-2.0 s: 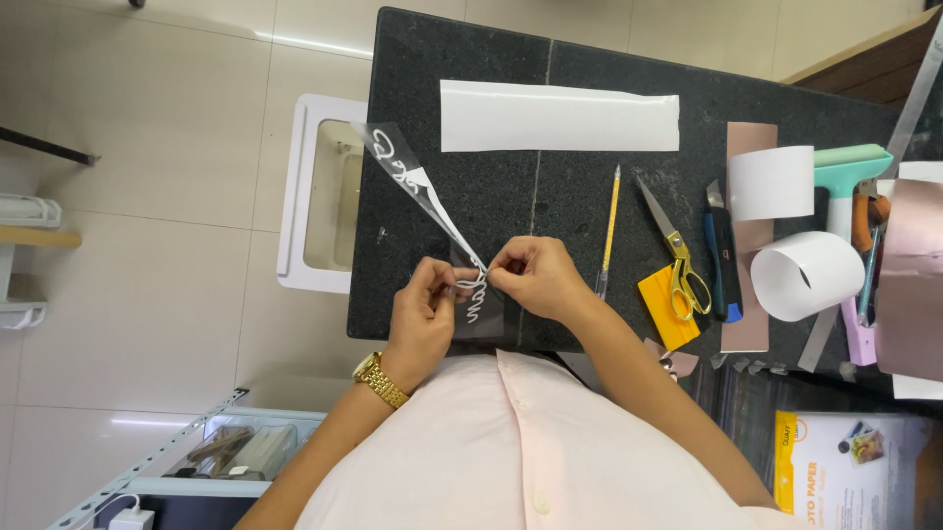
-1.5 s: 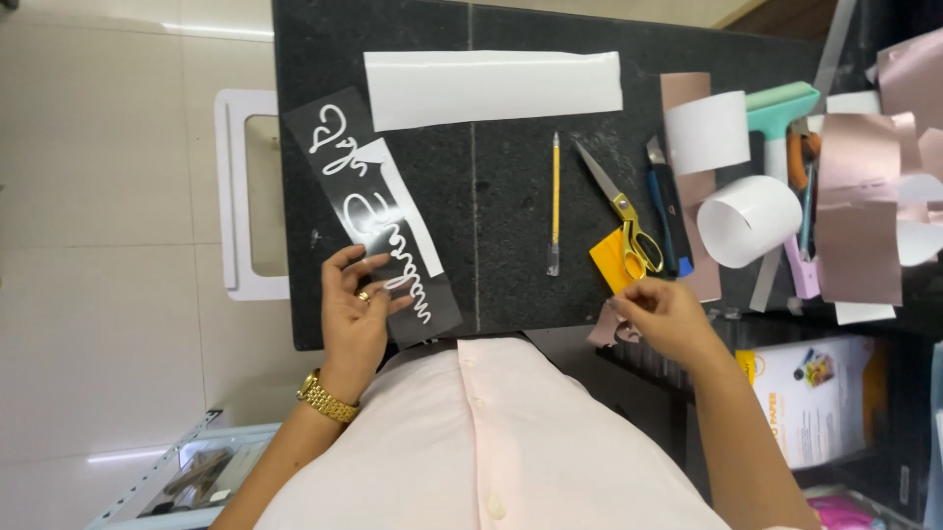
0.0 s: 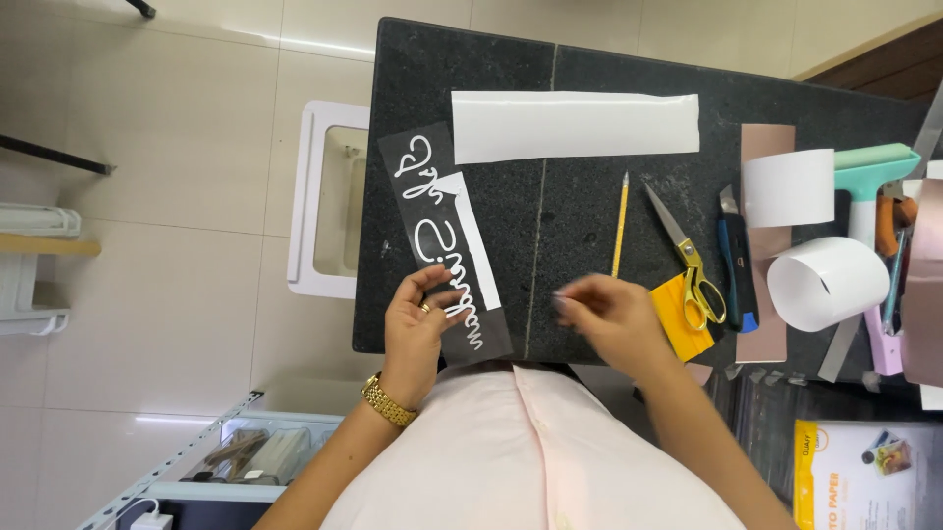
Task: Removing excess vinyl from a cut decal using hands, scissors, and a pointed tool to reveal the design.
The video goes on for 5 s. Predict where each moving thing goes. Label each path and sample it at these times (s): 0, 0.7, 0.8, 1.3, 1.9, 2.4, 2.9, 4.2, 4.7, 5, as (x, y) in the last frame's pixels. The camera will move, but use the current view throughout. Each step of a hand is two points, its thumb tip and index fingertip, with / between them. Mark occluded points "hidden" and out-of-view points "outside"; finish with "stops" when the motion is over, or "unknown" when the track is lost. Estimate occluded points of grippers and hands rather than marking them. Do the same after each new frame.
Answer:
clear decal sheet with white cursive vinyl lettering: (443, 243) (453, 240) (461, 240) (470, 248) (461, 243) stops
left hand: (445, 321)/(443, 270) (463, 284)/(450, 269) (475, 283)/(464, 265) (480, 292)/(468, 272) (473, 279)/(449, 255) (477, 279)/(455, 245) (484, 272)/(462, 249) (485, 268)/(469, 255) (486, 265)/(465, 247) (488, 268)/(470, 246)
right hand: (562, 309)/(557, 298) (676, 368)/(675, 367) (673, 377)/(670, 376) (665, 364)/(672, 366) (496, 275)/(491, 274) (486, 268)/(485, 264) (496, 270)/(493, 266) (504, 263)/(500, 267) stops

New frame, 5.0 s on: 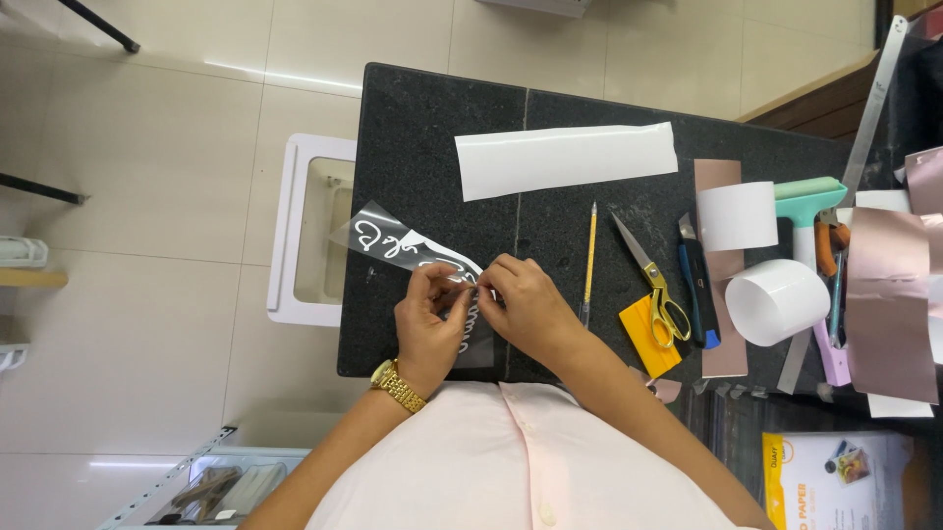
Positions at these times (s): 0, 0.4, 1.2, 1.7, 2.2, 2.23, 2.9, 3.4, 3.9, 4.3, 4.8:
left hand: (469, 293)/(452, 272) (464, 295)/(447, 263) (463, 306)/(454, 283) (452, 311)/(439, 288) (453, 309)/(448, 300) (452, 310)/(448, 301) (484, 335)/(438, 270) (479, 339)/(438, 270) (475, 341)/(438, 275) stops
right hand: (480, 286)/(482, 292) (495, 280)/(496, 285) (633, 381)/(634, 382) (649, 370)/(635, 360) (507, 344)/(510, 329) (507, 344)/(511, 328) (506, 341)/(499, 327) (502, 335)/(496, 319) (496, 334)/(488, 322) stops

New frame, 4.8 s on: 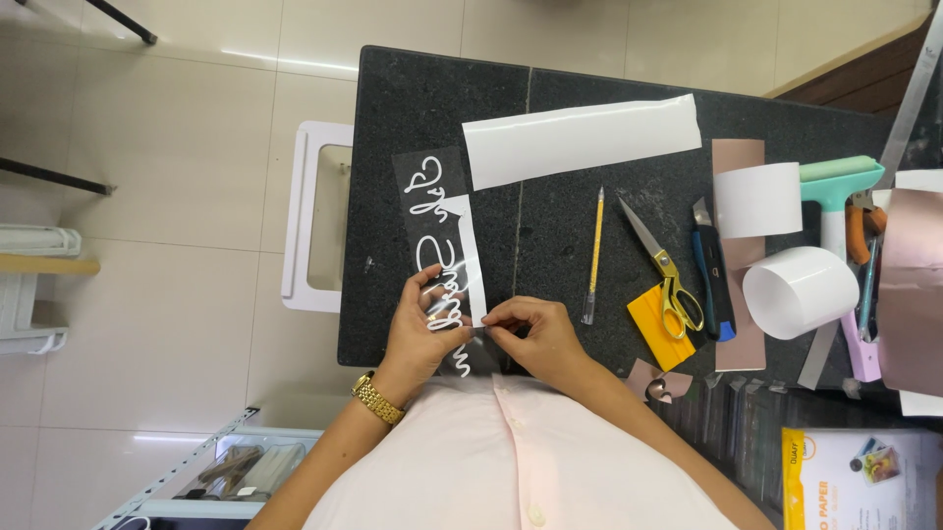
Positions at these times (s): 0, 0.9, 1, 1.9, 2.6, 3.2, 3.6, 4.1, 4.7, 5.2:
clear decal sheet with white cursive vinyl lettering: (445, 262) (442, 263) (439, 263) (411, 255) (394, 290) (396, 286) (399, 284) (402, 283) (403, 281) (409, 288)
left hand: (471, 334)/(439, 270) (467, 327)/(435, 267) (464, 327)/(433, 264) (394, 365)/(386, 354) (318, 383)/(318, 355) (295, 354)/(321, 351) (281, 358)/(308, 351) (325, 347)/(324, 345) stops
right hand: (493, 331)/(484, 319) (488, 331)/(484, 315) (487, 331)/(483, 315) (462, 324)/(452, 318) (492, 292)/(467, 280) (490, 300)/(456, 283) (490, 299)/(453, 284) (498, 301)/(463, 284) (499, 294)/(467, 280) (518, 271)/(498, 256)

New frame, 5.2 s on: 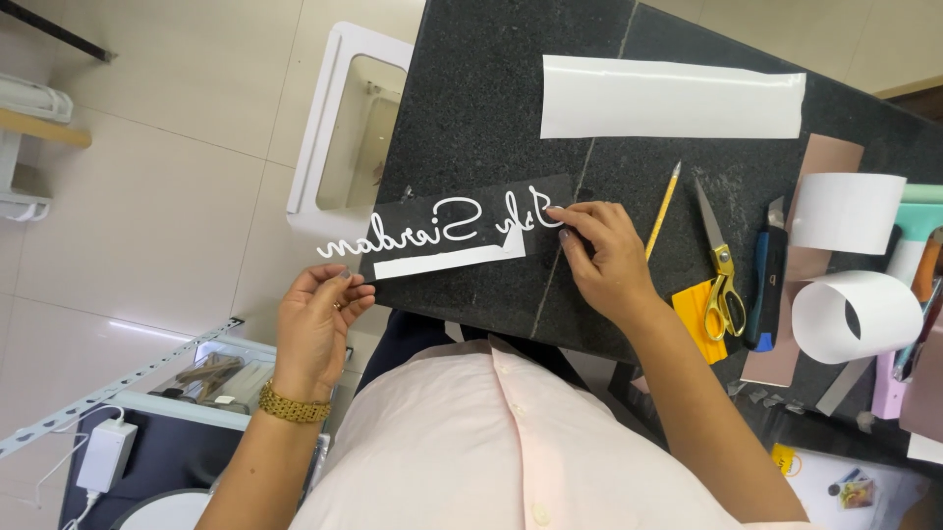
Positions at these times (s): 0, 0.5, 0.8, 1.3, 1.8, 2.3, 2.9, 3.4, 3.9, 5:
clear decal sheet with white cursive vinyl lettering: (445, 228) (440, 231) (439, 231) (438, 233) (438, 233) (458, 229) (482, 233) (485, 235) (489, 234) (491, 225)
left hand: (347, 275)/(345, 272) (340, 279)/(337, 272) (338, 280)/(337, 275) (337, 280)/(335, 275) (336, 281)/(336, 274) (369, 290)/(368, 281) (408, 295)/(408, 289) (423, 300)/(422, 297) (428, 300)/(428, 298) (423, 291)/(427, 279)
right hand: (566, 234)/(549, 213) (544, 263)/(543, 220) (545, 259)/(545, 232) (544, 252)/(545, 235) (546, 250)/(545, 236) (609, 219)/(595, 190) (434, 296)/(438, 294) (448, 298)/(451, 299) (460, 297)/(463, 300) (466, 283)/(471, 290)

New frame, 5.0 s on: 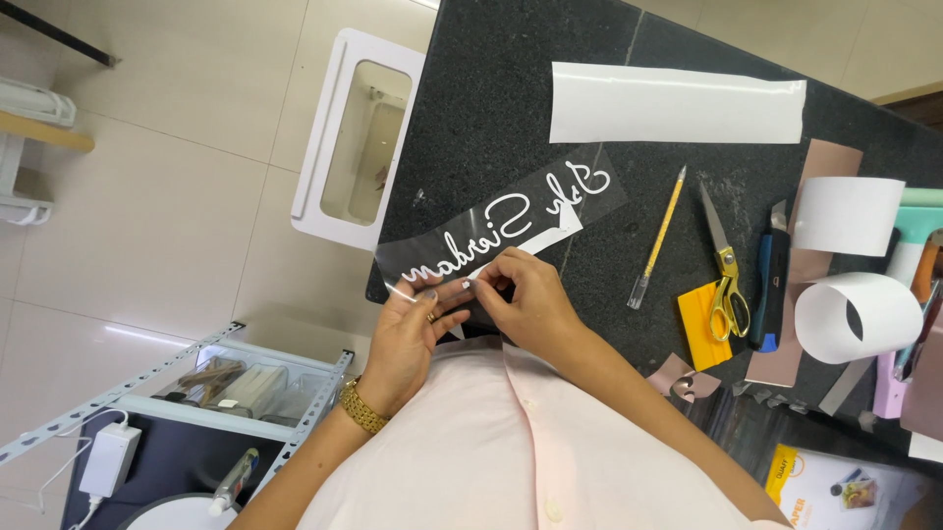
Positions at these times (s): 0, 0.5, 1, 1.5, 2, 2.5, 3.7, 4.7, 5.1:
left hand: (435, 293)/(439, 281) (427, 284)/(383, 243) (437, 274)/(418, 233) (438, 277)/(451, 260) (431, 282)/(436, 272) (444, 294)/(457, 280) (445, 297)/(460, 275) stops
right hand: (478, 285)/(483, 292) (479, 274)/(480, 281) (479, 267)/(482, 270) (473, 268)/(473, 268) (474, 270)/(475, 269) (477, 271)/(479, 272) stops

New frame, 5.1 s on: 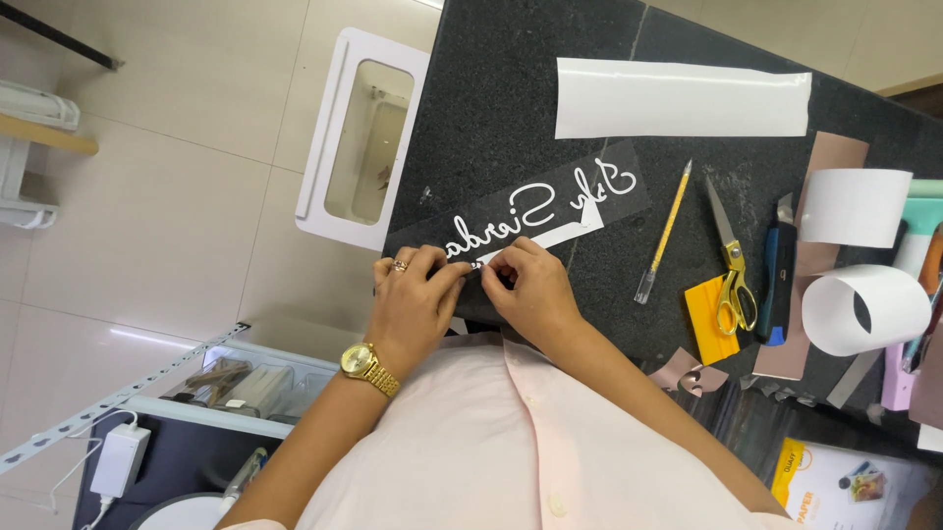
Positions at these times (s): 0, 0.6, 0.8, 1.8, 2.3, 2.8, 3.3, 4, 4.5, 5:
left hand: (455, 280)/(467, 270) (459, 277)/(463, 266) (460, 279)/(464, 266) (463, 283)/(477, 268) (464, 284)/(474, 268) (462, 282)/(474, 266) (459, 278)/(473, 265) (470, 279)/(478, 266) (468, 280)/(480, 270) (473, 266)/(482, 262)
right hand: (487, 268)/(493, 273) (490, 267)/(495, 272) (489, 267)/(497, 272) (493, 264)/(500, 269) (494, 263)/(501, 269) (497, 262)/(505, 269) (500, 262)/(506, 268) (501, 262)/(506, 270) (507, 262)/(512, 267) (504, 262)/(513, 266)

